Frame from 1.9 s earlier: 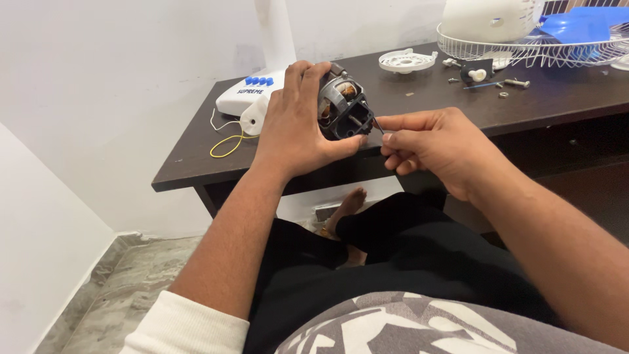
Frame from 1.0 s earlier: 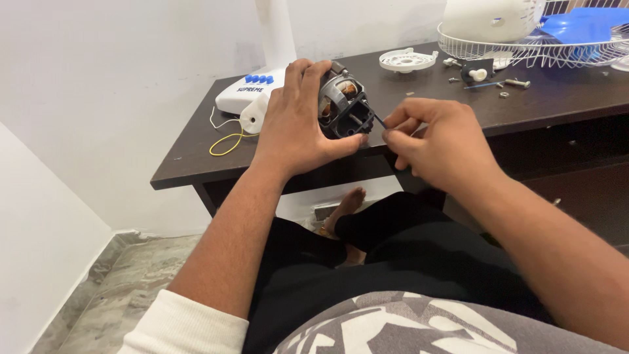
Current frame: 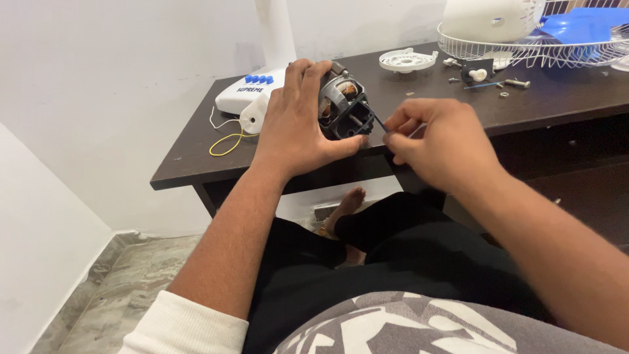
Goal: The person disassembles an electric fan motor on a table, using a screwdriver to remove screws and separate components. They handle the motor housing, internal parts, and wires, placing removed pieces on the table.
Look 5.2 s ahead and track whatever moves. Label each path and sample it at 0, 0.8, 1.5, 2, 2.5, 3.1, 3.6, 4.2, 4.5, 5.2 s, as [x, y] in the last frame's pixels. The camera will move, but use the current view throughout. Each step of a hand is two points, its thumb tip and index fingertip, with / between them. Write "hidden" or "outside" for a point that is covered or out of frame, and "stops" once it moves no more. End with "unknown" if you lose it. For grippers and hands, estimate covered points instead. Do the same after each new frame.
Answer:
thin blue screwdriver: [383, 127] [390, 120] [390, 117] [390, 117] [390, 117] [390, 117] [387, 114] [427, 104] [458, 96] [458, 96]
black plastic gearbox housing: [356, 118] [357, 120] [357, 120] [358, 123] [356, 122] [357, 123] [360, 123] [358, 115] [363, 103] [368, 96]
small metal screw: hidden [367, 104] [366, 97] [367, 100] [423, 105] [514, 83] [513, 86] [513, 86] hidden hidden
left hand: [356, 147]/[327, 65] [357, 148]/[329, 65] [358, 147]/[328, 64] [358, 150]/[331, 64] [358, 150]/[329, 67] [360, 148]/[331, 66] [360, 149]/[332, 66] [361, 143]/[328, 64] [365, 128]/[326, 66] [362, 137]/[321, 51]
right hand: [390, 141]/[390, 134] [403, 135]/[403, 127] [370, 99]/[381, 113] [371, 102]/[376, 111] [435, 101]/[438, 110] [525, 77]/[526, 76] [387, 142]/[387, 129] [415, 83]/[399, 83] [348, 117]/[372, 72] [357, 120]/[385, 81]

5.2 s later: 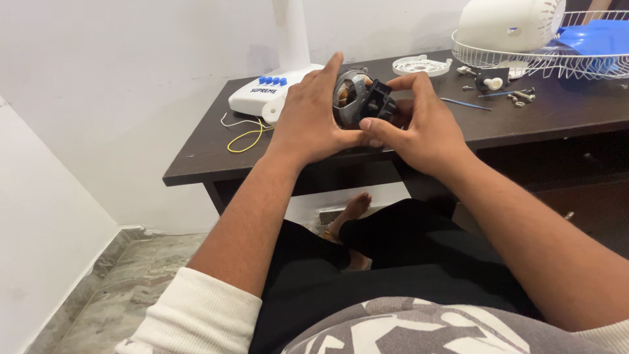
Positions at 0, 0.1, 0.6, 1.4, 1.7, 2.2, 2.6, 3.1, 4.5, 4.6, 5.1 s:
black plastic gearbox housing: [379, 103] [380, 103] [379, 107] [378, 107] [378, 109] [388, 113] [402, 112] [401, 120] [498, 22] [535, 12] [542, 54]
left hand: [371, 143]/[334, 59] [368, 141]/[336, 54] [358, 137]/[344, 65] [356, 133]/[340, 65] [355, 136]/[340, 65] [356, 133]/[341, 70] [356, 132]/[339, 69] [356, 131]/[341, 69] [360, 130]/[340, 68] stops
right hand: [367, 127]/[396, 90] [371, 125]/[396, 91] [375, 123]/[395, 108] [377, 120]/[396, 113] [383, 106]/[396, 117] [402, 101]/[406, 115] [417, 95]/[399, 105] [413, 104]/[408, 110] [520, 15]/[516, 5] [560, 1]/outside [559, 34]/[562, 19]

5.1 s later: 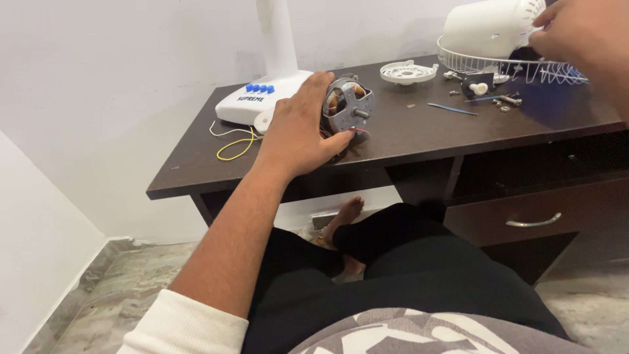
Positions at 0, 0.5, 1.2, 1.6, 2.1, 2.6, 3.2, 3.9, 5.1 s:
metal fan motor with white bracket and wires: [346, 104] [342, 105] [339, 105] [348, 103] [358, 96] [355, 97] [357, 94] [352, 88] [342, 97]
black plastic gearbox housing: [526, 55] [510, 56] stops
left hand: [350, 137]/[329, 72] [345, 111]/[319, 72] [354, 131]/[327, 70] [359, 137]/[337, 67] [348, 136]/[352, 74] [336, 112]/[319, 63] [374, 81]/[324, 110] [372, 107]/[318, 67] [339, 90]/[316, 58]
right hand: [541, 36]/[543, 21] [401, 86]/[414, 71] [364, 84]/[357, 95] [356, 98]/[358, 90] [358, 121]/[373, 66] [362, 126]/[369, 66] [357, 130]/[375, 66] [388, 91]/[387, 58] [376, 80]/[374, 83]

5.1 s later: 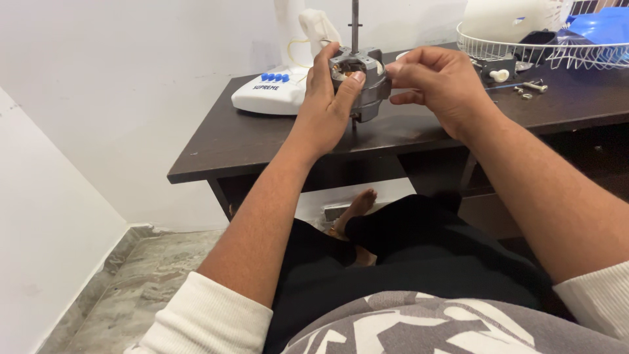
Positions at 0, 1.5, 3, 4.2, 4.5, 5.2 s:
metal fan motor with white bracket and wires: [359, 84] [395, 92] [393, 88] stops
left hand: [357, 76]/[333, 44] [392, 70]/[399, 56] [393, 128]/[397, 65] [389, 128]/[388, 56] [389, 129]/[389, 65] [388, 130]/[387, 65]
right hand: [395, 66]/[393, 70] [416, 94]/[419, 100] [413, 100]/[419, 108] [412, 306]/[412, 291] [415, 285]/[417, 275] [404, 297]/[412, 289]

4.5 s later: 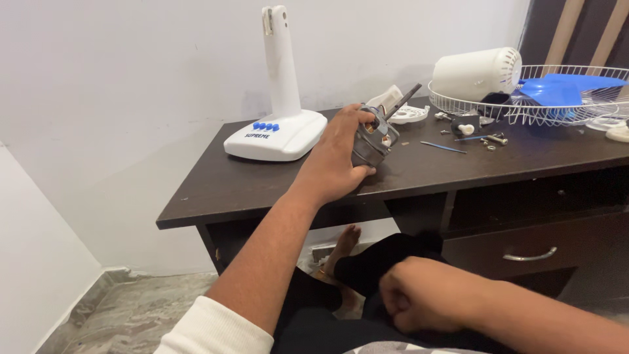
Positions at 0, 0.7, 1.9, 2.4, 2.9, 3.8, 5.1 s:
metal fan motor with white bracket and wires: [372, 137] [372, 139] [369, 139] [369, 136] [371, 136] [364, 134] [360, 140]
thin blue screwdriver: [443, 148] [443, 148] [443, 148] [443, 148] [443, 148] [446, 164] [411, 141]
left hand: [371, 174]/[369, 120] [371, 175]/[368, 120] [367, 175]/[366, 121] [369, 176]/[364, 118] [384, 171]/[367, 118] [383, 169]/[356, 127] [375, 167]/[345, 107]
right hand: [404, 324]/[404, 314] [394, 337]/[401, 329] [332, 325]/[339, 314] [351, 352]/[353, 338] [351, 275]/[372, 321] [458, 187]/[455, 168] [407, 140]/[409, 143]

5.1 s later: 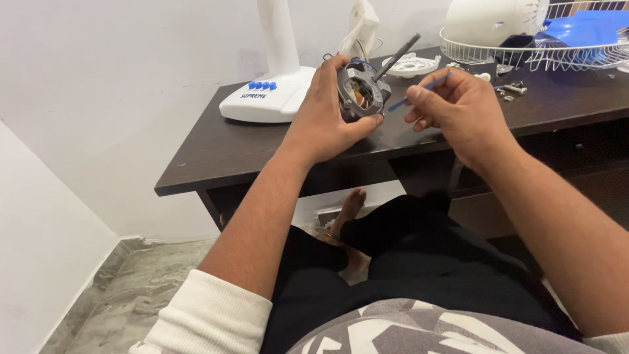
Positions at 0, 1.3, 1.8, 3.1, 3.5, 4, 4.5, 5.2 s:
thin blue screwdriver: [418, 91] [410, 89] [413, 89] [405, 89] [411, 104] [403, 99] [401, 99] [403, 106]
left hand: [377, 123]/[344, 56] [377, 124]/[346, 55] [377, 123]/[346, 54] [376, 124]/[344, 55] [374, 125]/[343, 57] [373, 124]/[344, 56] [370, 124]/[344, 55] [372, 130]/[359, 54]
right hand: [413, 90]/[416, 94] [410, 87]/[407, 91] [413, 76]/[399, 92] [420, 70]/[418, 59] [440, 86]/[435, 95] [435, 90]/[417, 87] [413, 91]/[422, 94] [410, 111]/[407, 109]

